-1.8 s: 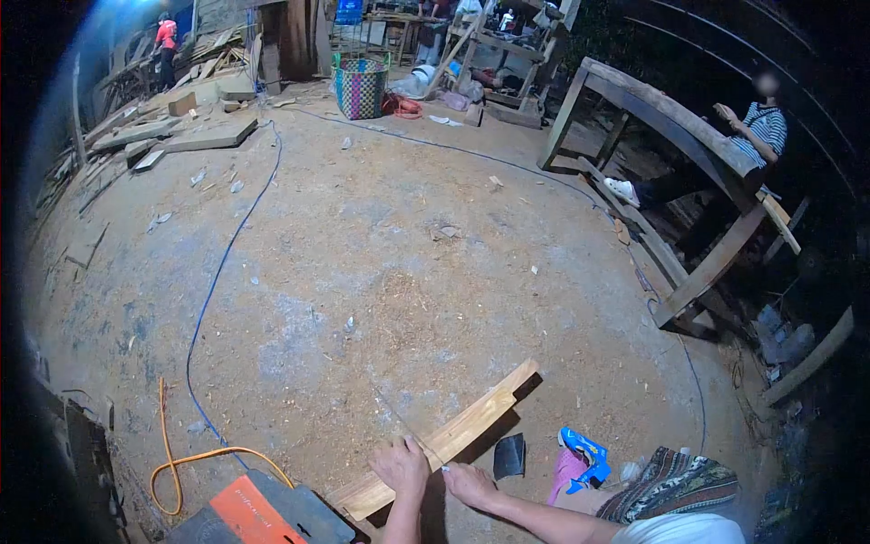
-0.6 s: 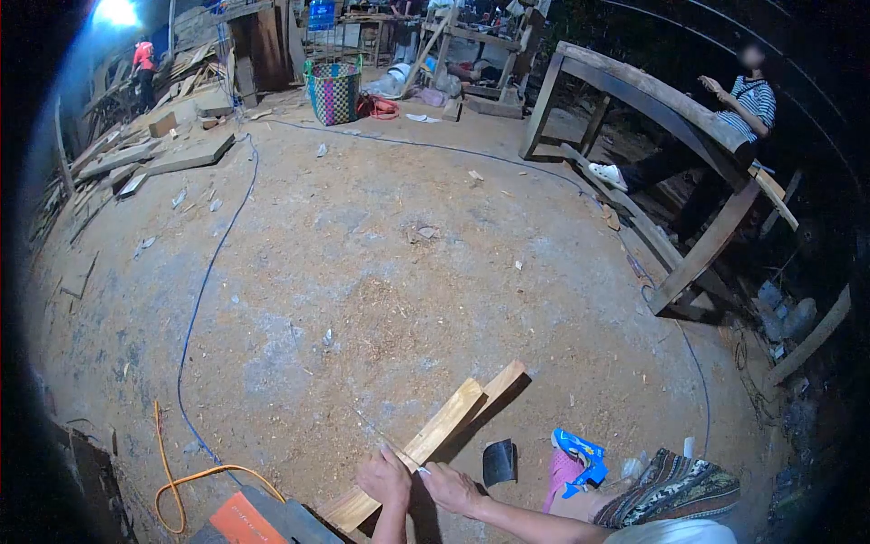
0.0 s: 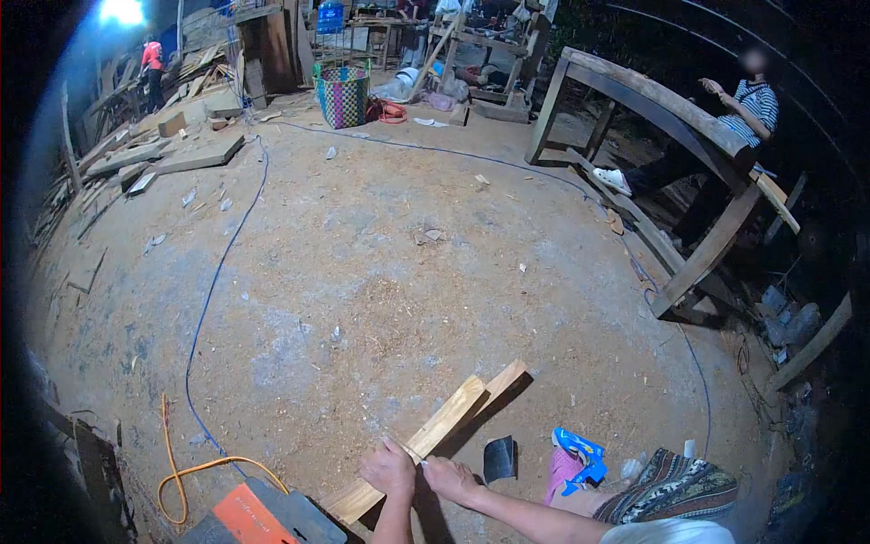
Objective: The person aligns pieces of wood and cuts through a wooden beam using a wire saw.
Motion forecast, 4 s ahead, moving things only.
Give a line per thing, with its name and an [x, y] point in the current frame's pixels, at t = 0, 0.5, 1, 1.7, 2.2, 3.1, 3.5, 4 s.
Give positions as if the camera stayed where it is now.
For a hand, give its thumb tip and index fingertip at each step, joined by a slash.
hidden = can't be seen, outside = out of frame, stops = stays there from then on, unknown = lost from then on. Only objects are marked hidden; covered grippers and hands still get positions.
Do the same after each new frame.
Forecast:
thin metal saw: [396, 441] [399, 442] [400, 441] [419, 444] [411, 440] [405, 448] [393, 438] [398, 441]
pale yellow wooden beam: [413, 450] [413, 450] [418, 446] [439, 439] [438, 439] [416, 445] [410, 452] [412, 451]
left hand: [387, 442]/[386, 453] [386, 443]/[383, 454] [388, 443]/[386, 454] [410, 451]/[407, 463] [410, 447]/[407, 460] [388, 444]/[387, 458] stops
right hand: [425, 466]/[433, 466] [426, 469]/[435, 466] [428, 468]/[438, 466] [441, 475]/[435, 468] [434, 471]/[441, 470] [429, 471]/[433, 474] [431, 469]/[440, 470] [437, 473]/[448, 476]

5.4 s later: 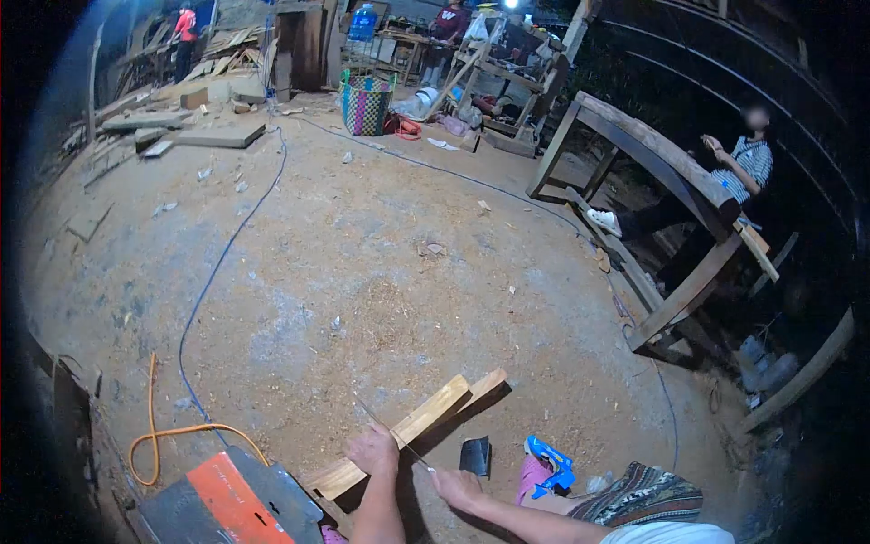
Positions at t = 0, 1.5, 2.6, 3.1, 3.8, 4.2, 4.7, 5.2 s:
thin metal saw: [401, 438] [399, 434] [411, 452] [390, 428] [397, 442] [396, 433] [392, 434] [400, 443]
pale yellow wooden beam: [398, 435] [401, 432] [399, 431] [399, 433] [397, 430] [399, 432] [399, 432] [383, 424]
left hand: [373, 426]/[370, 438] [376, 425]/[370, 438] [375, 423]/[371, 431] [377, 425]/[372, 434] [368, 424]/[363, 438] [372, 423]/[368, 438] [371, 424]/[366, 436] [342, 429]/[342, 439]
right hand: [428, 470]/[439, 476] [423, 466]/[424, 460] [436, 479]/[441, 477] [413, 453]/[420, 455] [425, 475]/[424, 473] [419, 461]/[420, 461] [418, 465]/[418, 464] [421, 473]/[422, 469]

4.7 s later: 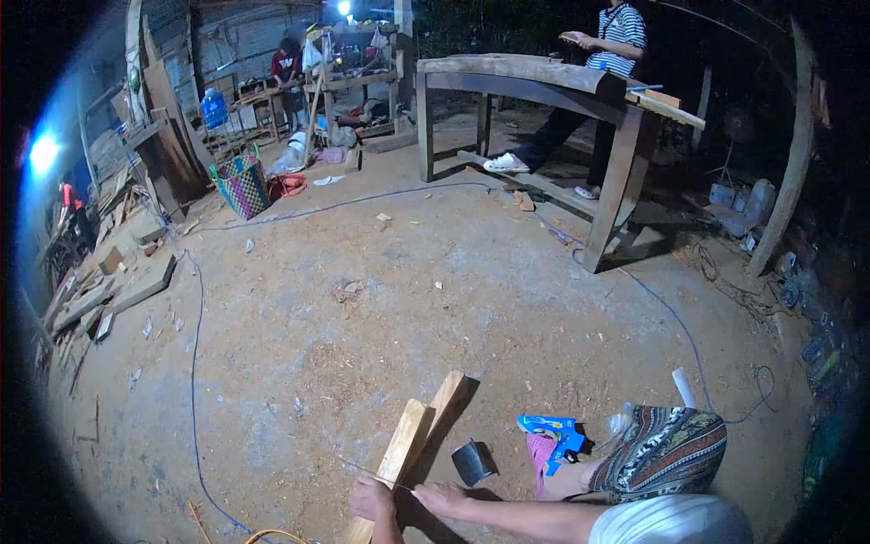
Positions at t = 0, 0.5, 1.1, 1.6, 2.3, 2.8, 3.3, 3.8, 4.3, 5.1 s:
thin metal saw: [382, 479] [393, 483] [396, 484] [383, 478] [397, 483] [402, 485] [377, 476] [367, 473] [369, 474] [377, 477]
right hand: [418, 495]/[421, 493] [425, 501]/[427, 496] [430, 498]/[431, 495] [410, 494]/[416, 492] [429, 498]/[436, 497] [432, 500]/[438, 500] [411, 490]/[419, 489] [407, 494]/[413, 493] [400, 489]/[407, 486] [409, 493]/[416, 494]

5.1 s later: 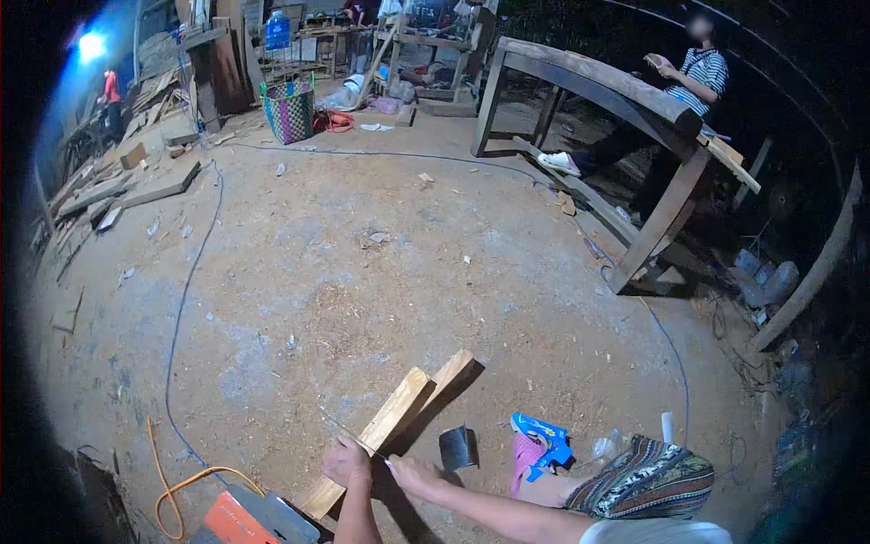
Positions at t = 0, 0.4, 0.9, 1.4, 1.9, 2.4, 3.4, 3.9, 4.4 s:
thin metal saw: [360, 441] [380, 455] [371, 450] [359, 442] [356, 438] [350, 436] [348, 434] [352, 437] [357, 438]
right hand: [390, 466]/[396, 468] [406, 478]/[410, 476] [402, 475]/[405, 470] [386, 463]/[394, 461] [387, 465]/[395, 463] [378, 459]/[388, 459] [379, 459]/[387, 457] [384, 462]/[392, 462] [388, 465]/[395, 466]

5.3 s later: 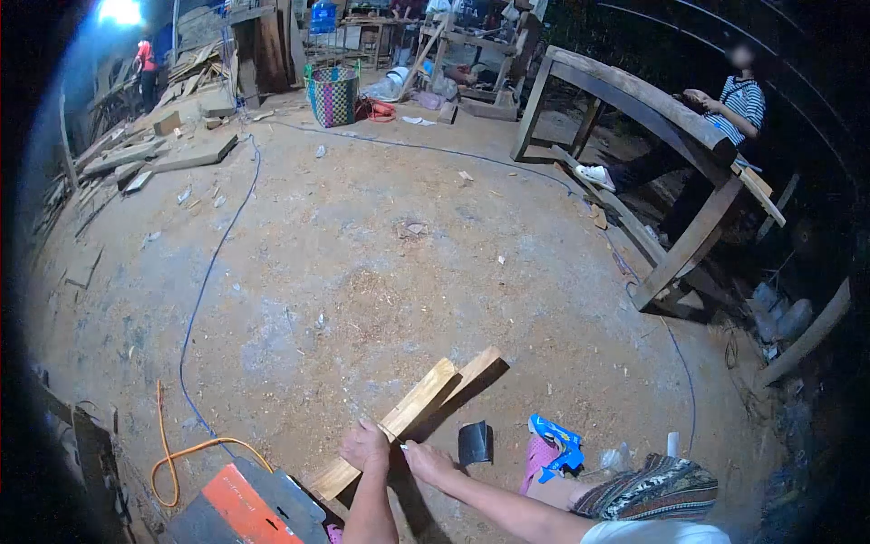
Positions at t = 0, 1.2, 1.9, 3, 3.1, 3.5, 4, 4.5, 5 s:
thin metal saw: [381, 427] [378, 422] [399, 440] [409, 446] [383, 429] [380, 425] [376, 420] [389, 431] [400, 441]
right hand: [406, 451]/[411, 452] [407, 450]/[411, 450] [420, 460]/[423, 459] [437, 470]/[440, 471] [408, 454]/[410, 454] [408, 452]/[411, 450] [407, 451]/[407, 445] [422, 459]/[424, 455] [427, 467]/[430, 466]

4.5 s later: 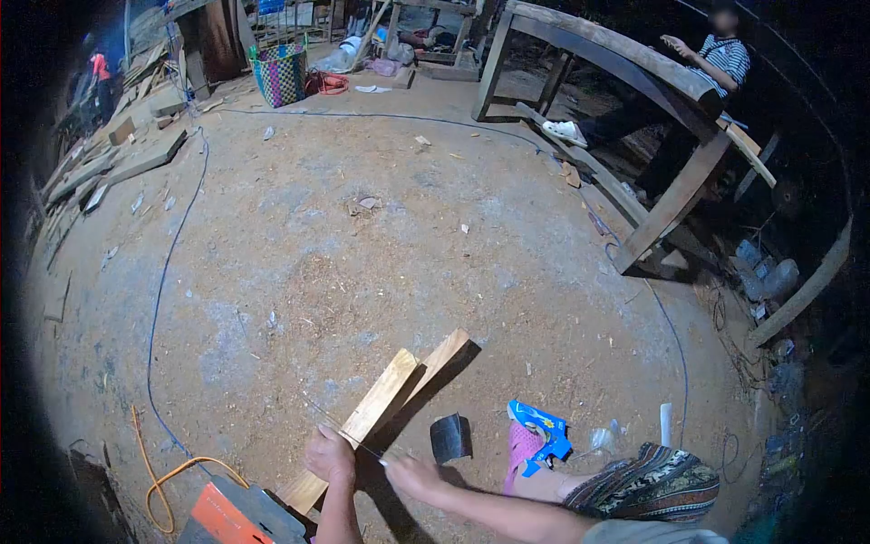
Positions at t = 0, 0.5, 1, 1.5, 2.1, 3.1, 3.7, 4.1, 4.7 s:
thin metal saw: [352, 438] [366, 447] [363, 447] [344, 429] [354, 440] [365, 445] [340, 428] [334, 429] [348, 440]
right hand: [391, 466]/[394, 460] [398, 473]/[402, 471] [397, 472]/[400, 468] [377, 457]/[381, 452] [396, 468]/[396, 464] [401, 471]/[404, 467] [374, 451]/[379, 451] [364, 454]/[372, 454] [384, 470]/[389, 467]

